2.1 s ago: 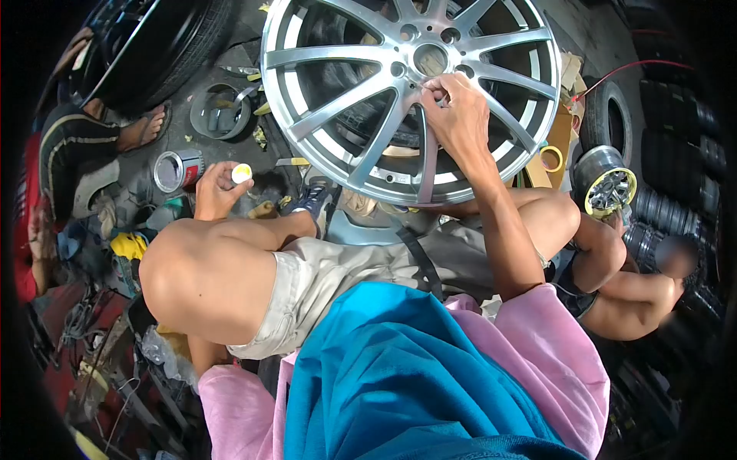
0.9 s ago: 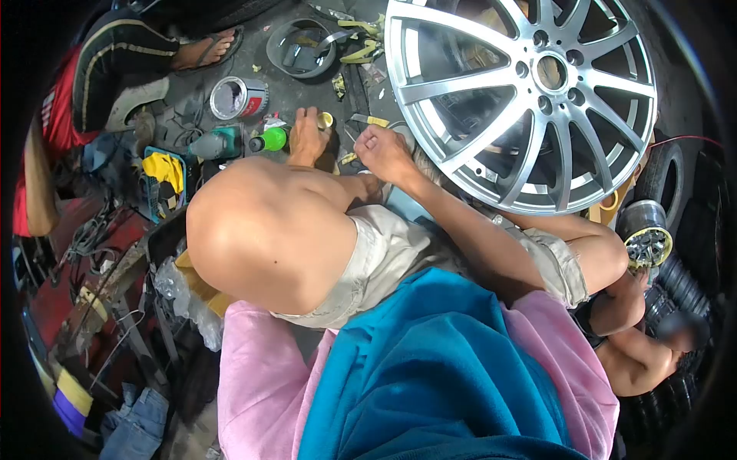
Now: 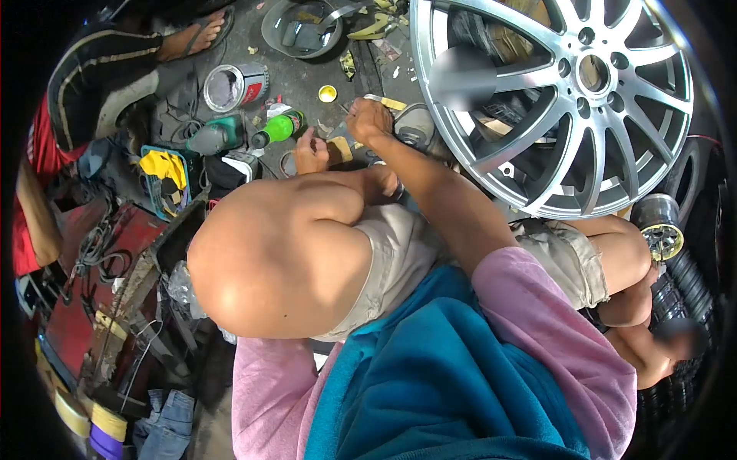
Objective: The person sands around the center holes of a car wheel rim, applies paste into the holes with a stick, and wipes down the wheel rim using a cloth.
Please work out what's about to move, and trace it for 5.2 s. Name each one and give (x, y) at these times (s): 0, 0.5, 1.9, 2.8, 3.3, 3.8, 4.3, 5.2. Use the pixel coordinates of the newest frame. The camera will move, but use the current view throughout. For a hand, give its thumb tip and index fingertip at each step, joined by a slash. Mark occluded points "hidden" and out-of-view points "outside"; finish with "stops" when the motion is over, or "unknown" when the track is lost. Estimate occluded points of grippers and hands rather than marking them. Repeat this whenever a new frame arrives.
stained beige cloth: hidden hidden (528, 305) (623, 367) (601, 351) (606, 295) (628, 263) (594, 178)
left hand: (319, 141)/(308, 126) (326, 156)/(316, 147) (543, 339)/(544, 313) (669, 411)/(685, 380) (614, 293)/(608, 264) (665, 249)/(657, 218) (551, 325)/(558, 314) (538, 281)/(539, 264)
right hand: (349, 115)/(354, 113) (371, 148)/(371, 140) (531, 279)/(529, 279) (599, 357)/(610, 307) (613, 399)/(618, 362) (558, 347)/(559, 327) (622, 239)/(662, 210) (589, 138)/(587, 117)

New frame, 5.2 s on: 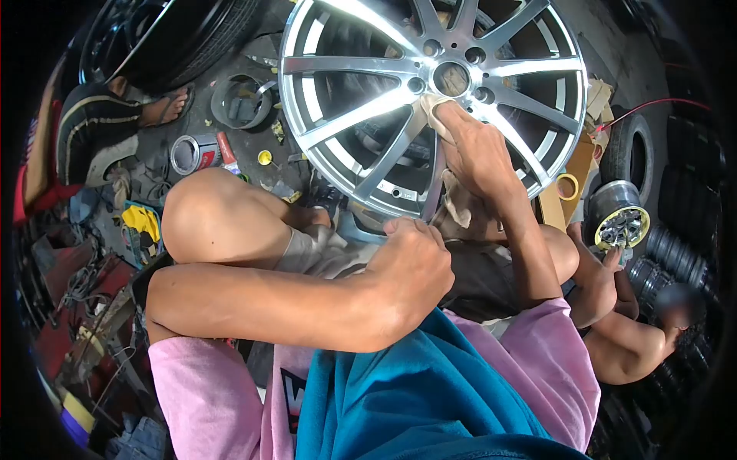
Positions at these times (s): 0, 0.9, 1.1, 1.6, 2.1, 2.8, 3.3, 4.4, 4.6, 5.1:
stained beige cloth: (451, 167) (472, 193) (472, 198) (465, 196) (465, 197) (444, 210) (435, 210) (429, 208) (426, 206) (401, 158)
left hand: (411, 272)/(410, 256) (395, 273)/(399, 261) (395, 273)/(398, 258) (399, 266)/(402, 252) (396, 266)/(398, 252) (378, 273)/(381, 264) (380, 280)/(384, 272) (376, 280)/(379, 273) (385, 295)/(388, 287) (398, 290)/(395, 283)
right hand: (452, 136)/(441, 118) (471, 127)/(475, 114) (464, 139)/(461, 119) (450, 131)/(440, 109) (454, 133)/(449, 116) (434, 155)/(427, 139) (426, 151)/(418, 134) (429, 153)/(434, 140) (423, 152)/(429, 139) (410, 148)/(416, 137)

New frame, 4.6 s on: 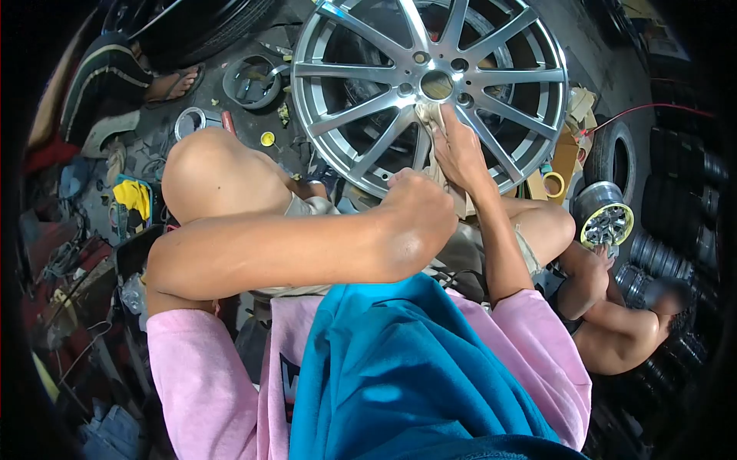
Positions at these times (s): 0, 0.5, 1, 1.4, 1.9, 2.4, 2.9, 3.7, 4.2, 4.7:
stained beige cloth: (436, 161) (417, 120) (423, 127) (418, 133) (419, 138) (436, 161) (447, 195) (477, 170) (478, 160) (460, 202)
left hand: (401, 239)/(403, 231) (414, 232)/(411, 225) (410, 229)/(411, 220) (402, 228)/(407, 216) (396, 224)/(404, 210) (400, 217)/(405, 205) (480, 178)/(464, 161) (445, 212)/(441, 199) (397, 168)/(394, 154) (396, 116)/(387, 96)
right hand: (431, 122)/(436, 112) (419, 118)/(425, 108) (431, 130)/(434, 118) (424, 128)/(423, 116) (426, 124)/(427, 116) (444, 139)/(445, 125) (490, 194)/(462, 183) (513, 161)/(492, 131) (509, 124)/(510, 105) (487, 200)/(476, 173)

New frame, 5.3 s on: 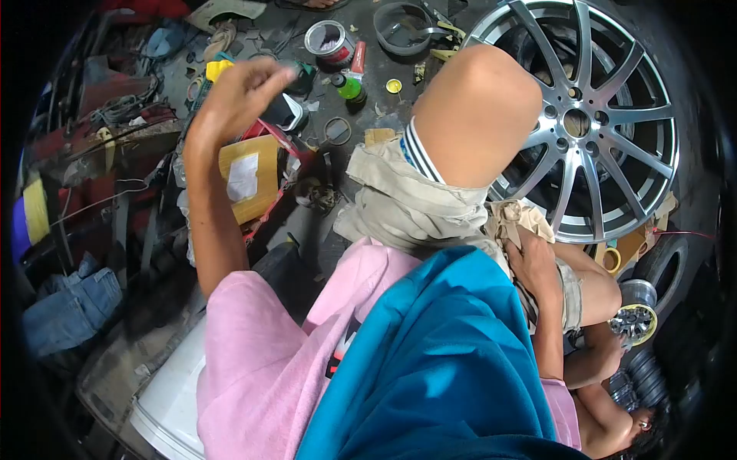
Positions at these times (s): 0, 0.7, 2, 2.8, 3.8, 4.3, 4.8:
grayish-beige rag: hidden hidden hidden hidden (616, 317) (665, 252) (652, 296)
left hand: (288, 75)/(277, 85) (295, 127)/(286, 118) (596, 78)/(576, 60) (616, 100)/(603, 78) (496, 14)/(493, 10) (500, 12)/(506, 4) (486, 3)/outside
right hand: (509, 245)/(517, 241) (517, 245)/(529, 231) (522, 269)/(525, 273) (580, 305)/(583, 303) (616, 309)/(614, 314) (658, 279)/(655, 275) (670, 328)/(674, 315)

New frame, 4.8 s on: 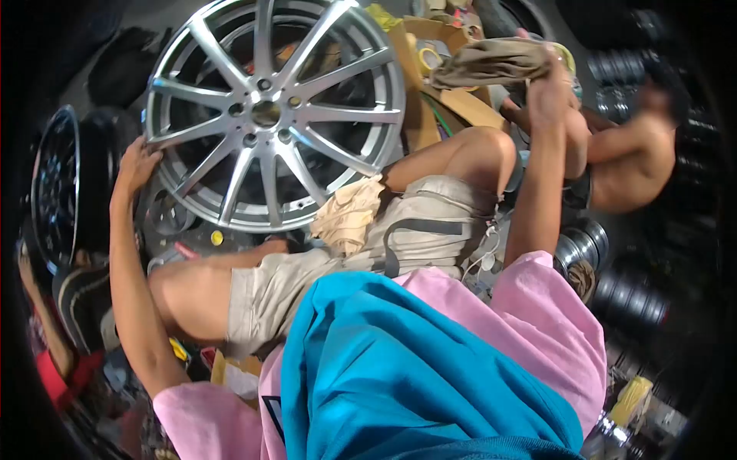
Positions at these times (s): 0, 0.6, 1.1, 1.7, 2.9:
grayish-beige rag: (493, 63) (313, 151) (250, 149) stops
right hand: (545, 46)/(531, 35) (334, 169)/(311, 153) (268, 165)/(253, 158) (259, 162)/(248, 153) (259, 162)/(244, 141)

